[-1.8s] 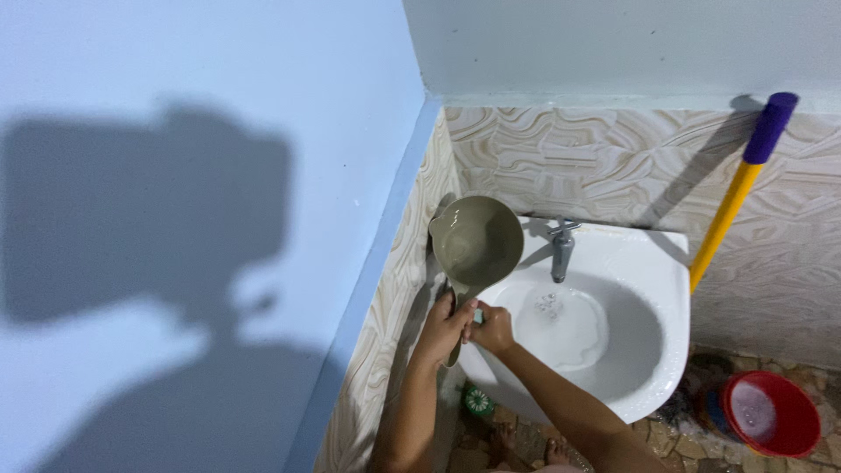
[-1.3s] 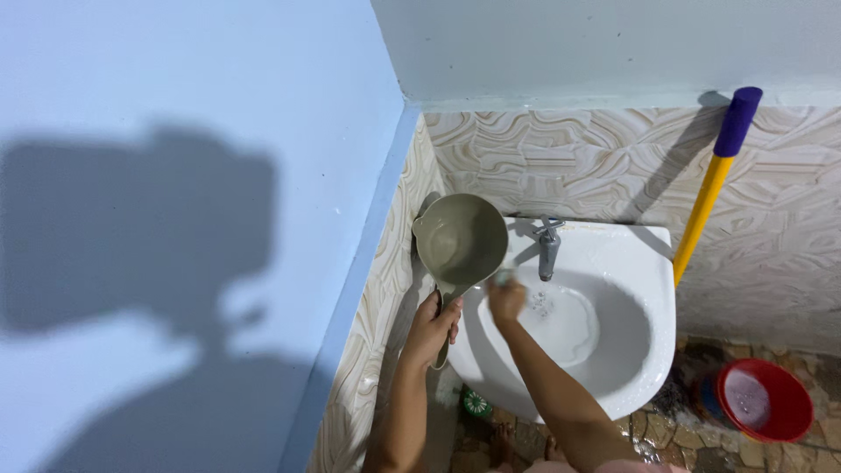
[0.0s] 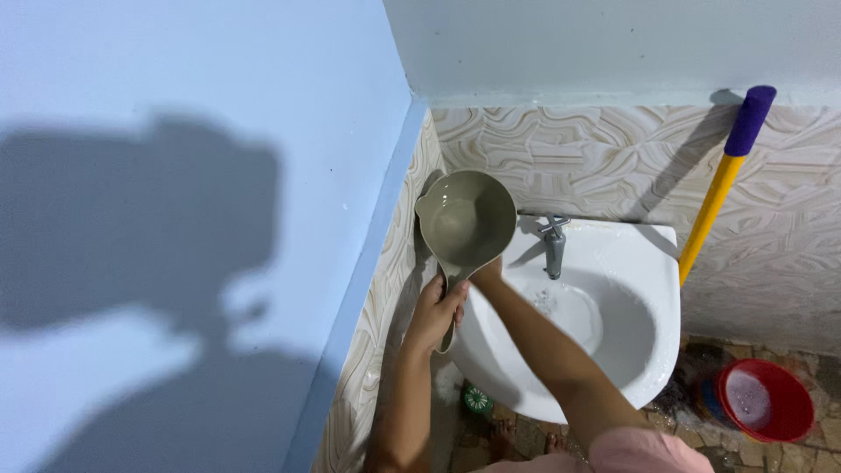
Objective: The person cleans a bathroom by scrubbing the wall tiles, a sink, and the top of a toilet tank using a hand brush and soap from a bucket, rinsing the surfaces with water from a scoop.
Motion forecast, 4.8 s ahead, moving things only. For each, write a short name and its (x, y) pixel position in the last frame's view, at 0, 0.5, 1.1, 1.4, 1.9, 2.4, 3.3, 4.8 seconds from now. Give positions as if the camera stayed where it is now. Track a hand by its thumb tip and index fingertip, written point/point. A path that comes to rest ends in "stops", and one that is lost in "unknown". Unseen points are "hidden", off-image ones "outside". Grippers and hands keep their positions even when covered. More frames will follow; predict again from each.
olive-green plastic water scoop: (465, 223) (463, 229) (467, 237) (465, 243) (482, 251) (486, 256) (483, 258) (442, 276)
white scrub brush with mint handle: hidden hidden (527, 244) (544, 273) (580, 248) (595, 229) (671, 302) (491, 331)
left hand: (466, 286)/(465, 292) (465, 289)/(463, 297) (468, 295)/(468, 301) (468, 298)/(469, 306) (483, 304)/(482, 313) (487, 306)/(486, 316) (486, 309)/(483, 320) (444, 333)/(445, 335)
right hand: (454, 262)/(470, 252) (442, 295)/(452, 283) (501, 247)/(510, 240) (529, 281)/(523, 288) (577, 257)/(593, 250) (586, 237)/(597, 230) (644, 296)/(670, 294) (470, 311)/(488, 319)

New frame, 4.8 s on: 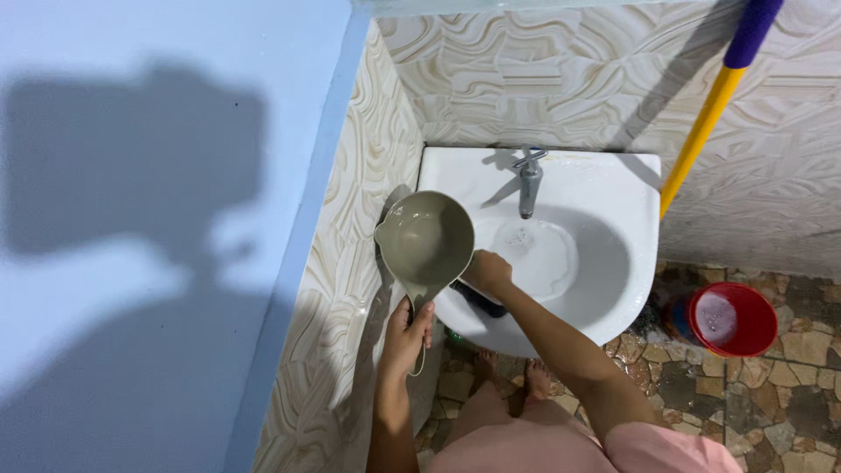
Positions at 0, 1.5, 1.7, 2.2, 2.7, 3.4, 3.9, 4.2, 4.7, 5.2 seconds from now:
olive-green plastic water scoop: (426, 244) (468, 230) (469, 230) (473, 210) (475, 200) (484, 194) (490, 196) (488, 193) (497, 189) (504, 187)
white scrub brush with mint handle: (478, 293) (589, 182) (605, 193) (586, 168) (588, 169) (576, 190) (600, 175) (586, 171) (611, 177) (595, 180)
left hand: (432, 304)/(432, 306) (470, 290)/(467, 297) (472, 287)/(471, 291) (480, 268)/(476, 278) (491, 254)/(492, 264) (495, 246)/(495, 255) (497, 248)/(495, 258) (497, 246)/(496, 257) (505, 243)/(502, 251) (510, 241)/(506, 251)
right hand: (455, 275)/(474, 280) (571, 191)/(595, 188) (585, 192)/(611, 193) (565, 178)/(588, 177) (569, 178)/(591, 176) (565, 198)/(581, 188) (583, 182)/(603, 183) (572, 175)/(590, 173) (593, 182)/(616, 180) (575, 187)/(594, 184)

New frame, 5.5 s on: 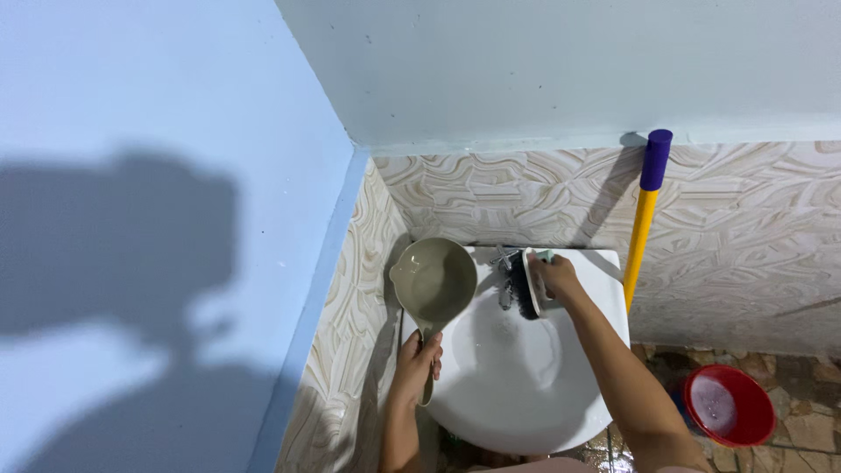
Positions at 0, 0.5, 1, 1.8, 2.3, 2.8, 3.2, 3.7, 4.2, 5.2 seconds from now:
olive-green plastic water scoop: (435, 284) (436, 283) (421, 278) (427, 272) (431, 270) (414, 279) (391, 293) (404, 287) (418, 289) (418, 289)
white scrub brush with mint handle: (532, 282) (529, 278) (524, 291) (509, 277) (556, 288) (506, 278) (536, 283) (555, 295) (554, 298) (526, 293)
left hand: (440, 335)/(439, 343) (439, 336)/(439, 344) (434, 333)/(435, 341) (435, 333)/(435, 342) (438, 333)/(439, 343) (435, 331)/(435, 342) (432, 334)/(431, 343) (430, 318)/(428, 325) (470, 327)/(455, 313) (496, 270)/(490, 265)
right hand: (527, 255)/(536, 270) (524, 253)/(539, 267) (517, 265)/(535, 273) (482, 283)/(481, 277) (544, 300)/(541, 287) (496, 296)/(489, 290) (527, 294)/(528, 280) (554, 298)/(561, 275) (555, 290)/(568, 280) (524, 274)/(534, 284)

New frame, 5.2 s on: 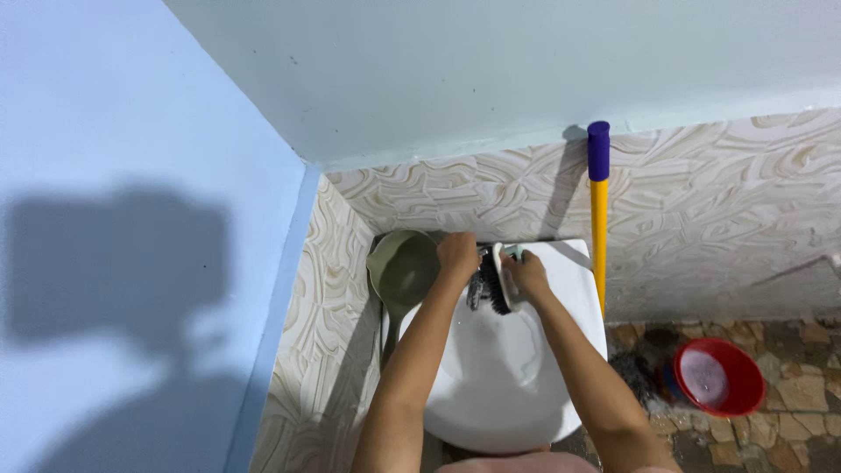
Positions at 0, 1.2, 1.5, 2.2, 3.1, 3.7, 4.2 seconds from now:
white scrub brush with mint handle: (505, 277) (512, 284) (508, 288) (504, 279) (519, 233) (549, 248) (507, 248)
left hand: (476, 254)/(470, 248) (488, 247)/(475, 240) (476, 245)/(473, 242) (478, 255)/(473, 246) (486, 285)/(479, 281) (521, 294)/(522, 291) (493, 309)/(483, 314)
right hand: (503, 258)/(513, 269) (502, 279)/(518, 281) (489, 300)/(491, 298) (498, 292)/(493, 285) (506, 242)/(527, 235) (522, 254)/(539, 245) (496, 271)/(492, 262)

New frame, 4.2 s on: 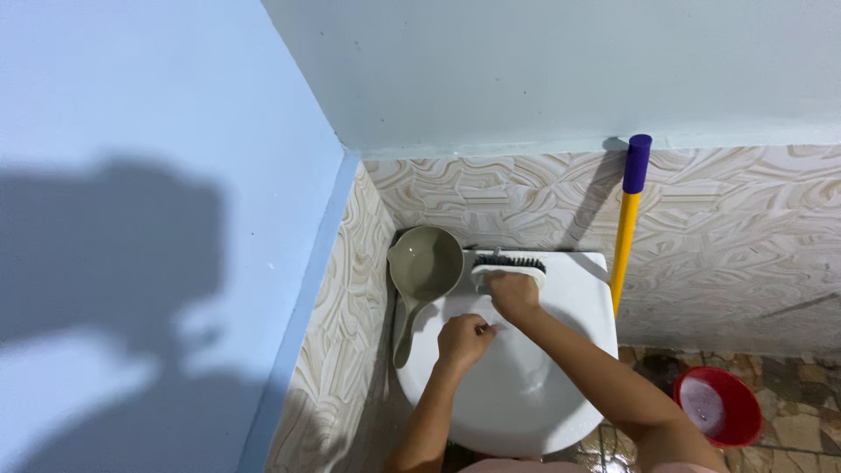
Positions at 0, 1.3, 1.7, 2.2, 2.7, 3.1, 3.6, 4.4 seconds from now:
olive-green plastic water scoop: (426, 267) (426, 267) (426, 267) (426, 267) (426, 267) (426, 267) (397, 287) (520, 343)
white scrub brush with mint handle: (509, 272) (534, 238) (533, 243) (521, 247) (519, 245) (478, 233) (416, 265) (630, 371)
left hand: (496, 329)/(486, 334) (459, 304)/(455, 294) (453, 303)/(448, 293) (453, 303)/(443, 283) (425, 316)/(416, 297) (394, 322)/(377, 307) (415, 336)/(391, 320) (470, 389)/(468, 399)
right hand: (499, 294)/(495, 285) (527, 251)/(534, 233) (524, 257)/(531, 241) (508, 262)/(516, 243) (507, 262)/(518, 241) (472, 253)/(476, 237) (410, 271)/(426, 262) (622, 367)/(627, 366)

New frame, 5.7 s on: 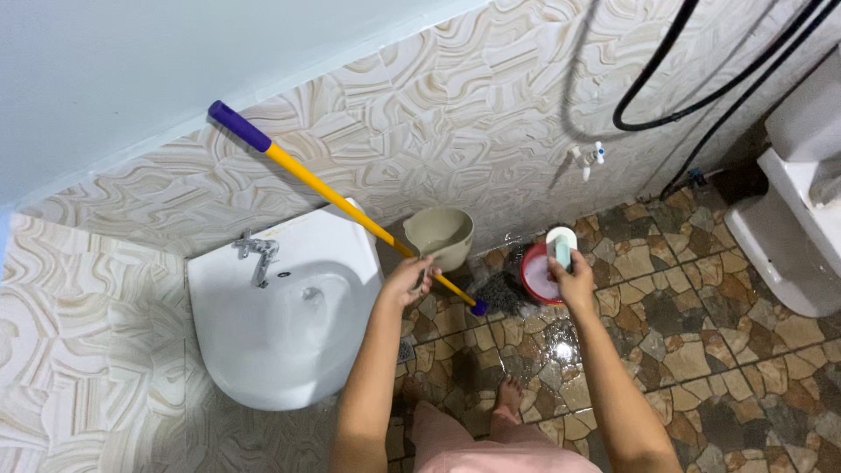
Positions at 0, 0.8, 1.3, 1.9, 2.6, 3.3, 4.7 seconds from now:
olive-green plastic water scoop: (439, 238) (446, 205) (481, 255) (510, 164) (480, 264) (503, 264) (640, 249)
white scrub brush with mint handle: (562, 248) (617, 300) (631, 308) (619, 306) (570, 310) (553, 287) (675, 289)
left hand: (430, 257)/(433, 264) (440, 215)/(446, 221) (484, 263)/(486, 266) (495, 194)/(496, 197) (468, 292)/(465, 284) (499, 282)/(494, 283) (601, 287)/(593, 278)
right hand: (551, 260)/(556, 251) (602, 300)/(610, 296) (615, 303)/(625, 300) (604, 302)/(615, 298) (559, 310)/(568, 306) (545, 287)/(549, 285) (677, 277)/(682, 271)

